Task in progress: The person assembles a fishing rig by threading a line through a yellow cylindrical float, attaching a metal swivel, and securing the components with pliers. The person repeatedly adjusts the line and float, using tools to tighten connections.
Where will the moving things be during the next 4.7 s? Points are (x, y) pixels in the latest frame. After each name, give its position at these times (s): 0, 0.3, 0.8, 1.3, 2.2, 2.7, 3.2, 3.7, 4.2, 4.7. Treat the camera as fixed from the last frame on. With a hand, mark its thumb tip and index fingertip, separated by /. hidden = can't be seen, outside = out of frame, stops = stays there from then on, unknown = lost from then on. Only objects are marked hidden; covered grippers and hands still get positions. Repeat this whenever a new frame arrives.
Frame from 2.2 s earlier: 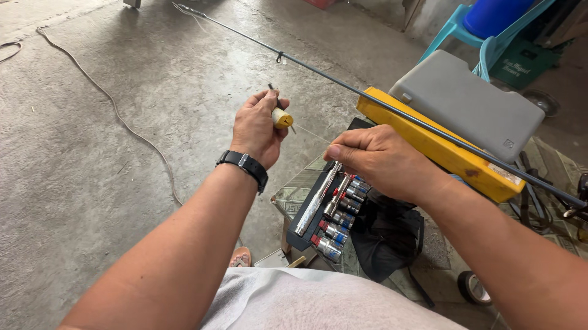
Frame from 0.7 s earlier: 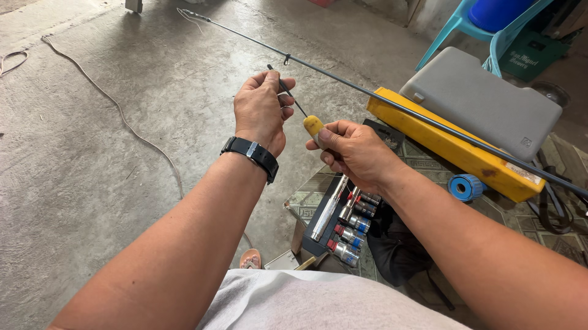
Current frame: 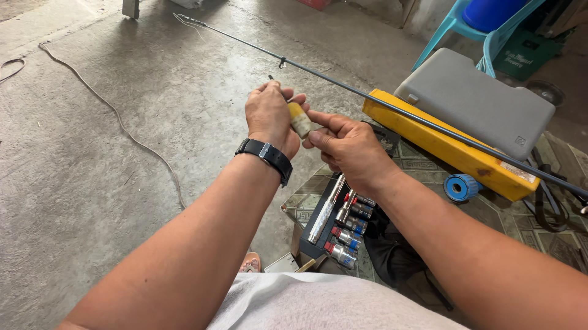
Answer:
yellow and white fishing float: (300, 120) (294, 119) (307, 123) (300, 122) (309, 129) (320, 131) (314, 128) (311, 130) (306, 121) (310, 117)
thin fishing line: hidden hidden hidden hidden hidden (178, 27) (172, 47) (166, 46) hidden hidden
left hand: (274, 84)/(276, 84) (269, 88)/(272, 88) (287, 97)/(291, 96) (284, 96)/(285, 89) (268, 82)/(272, 66) (315, 120)/(323, 98) (314, 143)/(324, 118) (312, 145)/(320, 121) (310, 137)/(316, 107) (314, 129)/(321, 104)
right hand: (311, 134)/(305, 116) (317, 157)/(313, 158) (318, 138)/(314, 145) (318, 144)/(308, 148) (322, 143)/(319, 150) (337, 135)/(334, 147) (332, 132)/(328, 147) (328, 136)/(326, 150) (321, 124)/(326, 140) (331, 124)/(336, 136)

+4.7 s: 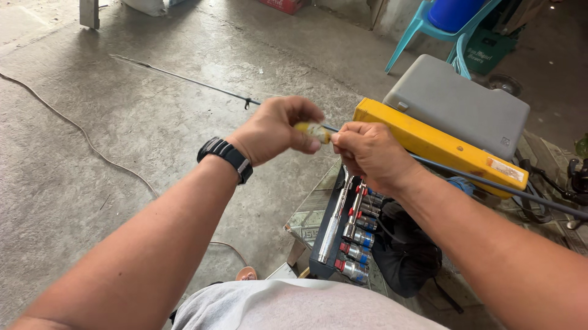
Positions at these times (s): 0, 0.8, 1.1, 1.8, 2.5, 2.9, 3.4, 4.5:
yellow and white fishing float: (313, 132) (322, 132) (322, 135) (317, 138) (329, 145) (332, 143) (317, 139) (263, 109)
thin fishing line: hidden hidden hidden hidden (283, 126) (207, 92) (346, 157) (479, 213)
left hand: (320, 144)/(323, 118) (297, 118)/(336, 125) (298, 120)/(330, 128) (300, 130)/(322, 128) (312, 129)/(320, 124) (312, 129)/(319, 123) (304, 127)/(308, 128) (252, 88)/(270, 97)
right hand: (335, 137)/(341, 149) (347, 142)/(347, 157) (348, 148)/(351, 160) (348, 153)/(357, 164) (348, 156)/(350, 169) (353, 156)/(357, 170) (384, 163)/(379, 165) (541, 259)/(569, 244)

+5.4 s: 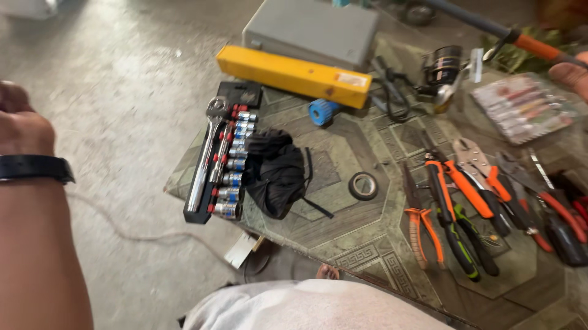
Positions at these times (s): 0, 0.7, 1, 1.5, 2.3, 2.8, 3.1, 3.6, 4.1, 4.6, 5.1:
yellow and white fishing float: hidden outside (285, 18) (264, 26) (247, 42) (251, 35) (234, 44) hidden hidden hidden hidden
blue and orange fishing rod with reel: (487, 25) outside (571, 128) outside (495, 81) (480, 98) (464, 107) (467, 105) (465, 105) (483, 118) (483, 118)
thin fishing line: hidden hidden outside (275, 50) (271, 72) (271, 77) (260, 75) hidden hidden hidden hidden
left hand: outside outside outside/(295, 9) (277, 42)/(282, 47) (306, 94)/(313, 99) (287, 90)/(293, 103) (287, 96)/(293, 103) (304, 92)/(305, 99) (352, 156)/(355, 161) (275, 161)/(277, 160) (243, 121)/(250, 117)
right hand: (546, 57)/(532, 67) outside outside outside (536, 119)/(553, 139) (507, 128)/(528, 160) (488, 139)/(511, 166) (490, 152)/(512, 156) (501, 157)/(518, 144) (382, 192)/(384, 171) (386, 267)/(393, 253)

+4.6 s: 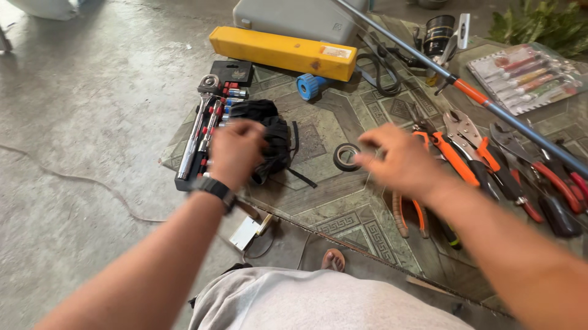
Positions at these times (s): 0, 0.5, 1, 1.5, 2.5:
thin fishing line: hidden hidden (279, 35) (357, 170) (381, 115)
left hand: (259, 129)/(263, 129) (238, 94)/(246, 91) (249, 38)/(247, 38) (338, 137)/(336, 135) (377, 130)/(385, 133)
right hand: (358, 160)/(363, 141) (358, 233)/(368, 222) (352, 265)/(364, 250) (387, 225)/(388, 210) (395, 175)/(386, 170)

